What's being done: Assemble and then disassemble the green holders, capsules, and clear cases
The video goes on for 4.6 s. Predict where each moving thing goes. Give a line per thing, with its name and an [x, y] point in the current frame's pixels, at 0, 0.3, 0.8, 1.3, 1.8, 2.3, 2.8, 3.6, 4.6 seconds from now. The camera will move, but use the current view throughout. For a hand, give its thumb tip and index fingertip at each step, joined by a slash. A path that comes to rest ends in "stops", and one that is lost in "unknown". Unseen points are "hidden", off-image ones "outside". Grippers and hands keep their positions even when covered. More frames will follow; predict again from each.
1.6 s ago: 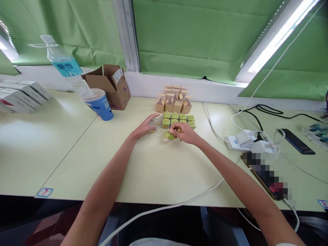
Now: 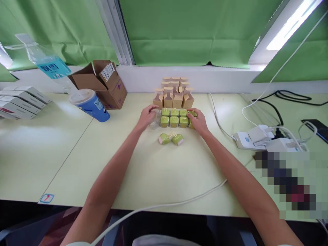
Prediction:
green holder with yellow loop: [165, 121] [165, 121] [165, 121] [165, 121] [162, 122] [162, 118] [154, 110] [154, 145] [154, 145]
green holder with yellow loop: [166, 112] [166, 112] [166, 112] [166, 112] [166, 112] [166, 112] [166, 112] [163, 115] [164, 97]
left hand: [155, 114]/[158, 109] [155, 128]/[155, 119] [160, 126]/[162, 110] [165, 130]/[165, 106] [166, 118]/[163, 117] [164, 112]/[162, 113] [160, 103]/[150, 105] [157, 131]/[164, 110] [160, 116]/[162, 102]
right hand: [188, 114]/[186, 111] [188, 114]/[187, 111] [187, 115]/[186, 111] [186, 112]/[185, 112] [192, 103]/[190, 108] [195, 101]/[190, 100] [174, 113]/[176, 108] [157, 124]/[158, 114] [164, 100]/[164, 94]

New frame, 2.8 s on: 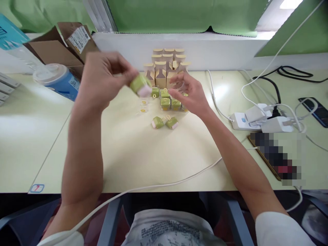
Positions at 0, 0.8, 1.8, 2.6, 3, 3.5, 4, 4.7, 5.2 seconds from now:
green holder with yellow loop: [140, 85] [146, 129] stops
green holder with yellow loop: [155, 92] [154, 96] [152, 73] [123, 60] [122, 117] [131, 120] stops
clear case with yellow capsule: hidden hidden [149, 82] [155, 86] [152, 96] [153, 99] stops
left hand: [147, 76]/[136, 80] [149, 114]/[156, 90] [151, 97]/[152, 79] [121, 50]/[115, 47] [129, 111]/[129, 111] [136, 105]/[140, 103] [144, 102]/[144, 102] [147, 94]/[148, 94] [158, 108]/[157, 99]
right hand: [166, 90]/[168, 86] [147, 106]/[148, 94] [154, 78]/[155, 70] [152, 90]/[148, 75] [153, 97]/[154, 98] [153, 104]/[154, 102] [156, 100]/[155, 101] [167, 98]/[164, 99] [166, 97]/[164, 101]

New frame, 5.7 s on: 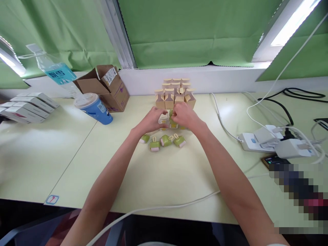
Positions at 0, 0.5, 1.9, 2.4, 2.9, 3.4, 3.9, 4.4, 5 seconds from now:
green holder with yellow loop: [172, 114] [172, 106] [167, 101] [171, 93] [163, 99] [190, 136] stops
green holder with yellow loop: [174, 123] [174, 116] [171, 114] [176, 111] [168, 117] [199, 136] [216, 153] stops
clear case with yellow capsule: hidden [169, 108] [163, 104] [164, 103] [156, 101] [149, 100] [150, 99] [168, 106] [167, 105]
clear case with yellow capsule: hidden [170, 119] [166, 115] [169, 113] [160, 112] [152, 111] [152, 111] [167, 117] [177, 103]
right hand: [177, 115]/[174, 119] [177, 109]/[175, 113] [165, 102]/[164, 98] [163, 94]/[169, 92] [165, 91]/[166, 95] [187, 132]/[192, 132] [193, 128]/[198, 130] [166, 116]/[166, 96] [175, 99]/[177, 95]

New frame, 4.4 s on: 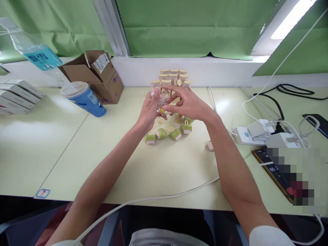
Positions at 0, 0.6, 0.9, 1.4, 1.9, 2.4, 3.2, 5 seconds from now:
green holder with yellow loop: [178, 108] [178, 108] [178, 108] [178, 108] [178, 108] [178, 108] hidden [176, 101]
clear case with yellow capsule: [163, 98] [162, 96] [161, 96] [169, 99] [168, 112] [169, 114] stops
clear case with yellow capsule: [162, 109] [172, 95] [169, 94] [170, 112] [169, 119] stops
left hand: [157, 81]/[164, 92] [161, 84]/[166, 94] [162, 88]/[166, 90] [159, 109]/[159, 104] [151, 115]/[157, 112] [153, 113]/[159, 112] [151, 112]/[158, 109] [186, 120]/[178, 84]
right hand: [162, 108]/[161, 87] [171, 90]/[173, 87] [163, 90]/[168, 97] [174, 101]/[171, 102] [173, 110]/[171, 110] [173, 106]/[172, 105] unknown

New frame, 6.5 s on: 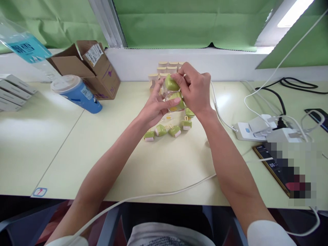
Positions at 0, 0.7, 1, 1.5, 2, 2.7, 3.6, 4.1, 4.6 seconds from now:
green holder with yellow loop: [172, 83] [154, 149] [158, 146] [157, 143] stops
green holder with yellow loop: [176, 102] [167, 148] [170, 143] [168, 139] stops
clear case with yellow capsule: [165, 91] [138, 75] [135, 75] [150, 82] [167, 87] [179, 107] [178, 110] stops
clear case with yellow capsule: [172, 107] [143, 90] [141, 90] [153, 98] [165, 104] [180, 115] stops
left hand: [181, 95]/[173, 77] [148, 73]/[143, 65] [144, 72]/[139, 64] [162, 89]/[155, 69] [168, 86]/[168, 74] [150, 112]/[152, 105] [154, 107]/[152, 104] [153, 101]/[152, 98] [156, 100]/[157, 94]
right hand: [172, 71]/[175, 81] [151, 145]/[159, 143] [159, 143]/[164, 143] [163, 95]/[167, 94] [161, 94]/[164, 95] [173, 102]/[181, 105] [188, 101]/[191, 97] [178, 101]/[183, 100] unknown

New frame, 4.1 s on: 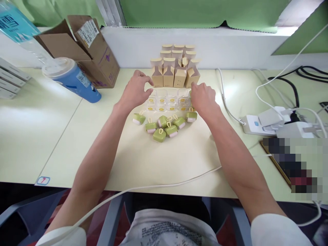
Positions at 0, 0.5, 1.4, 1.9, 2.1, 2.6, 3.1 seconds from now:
green holder with yellow loop: hidden hidden [190, 121] [186, 129] stops
green holder with yellow loop: hidden hidden [206, 127] [199, 135] [195, 135] stops
clear case with yellow capsule: hidden hidden [160, 75] [169, 81] [175, 88] [210, 81] [195, 99]
left hand: [156, 90]/[155, 86] [159, 88]/[160, 81] [167, 76]/[163, 63] [172, 85]/[167, 71] [178, 93]/[173, 78] [158, 91]/[160, 84] [150, 100]/[151, 96]

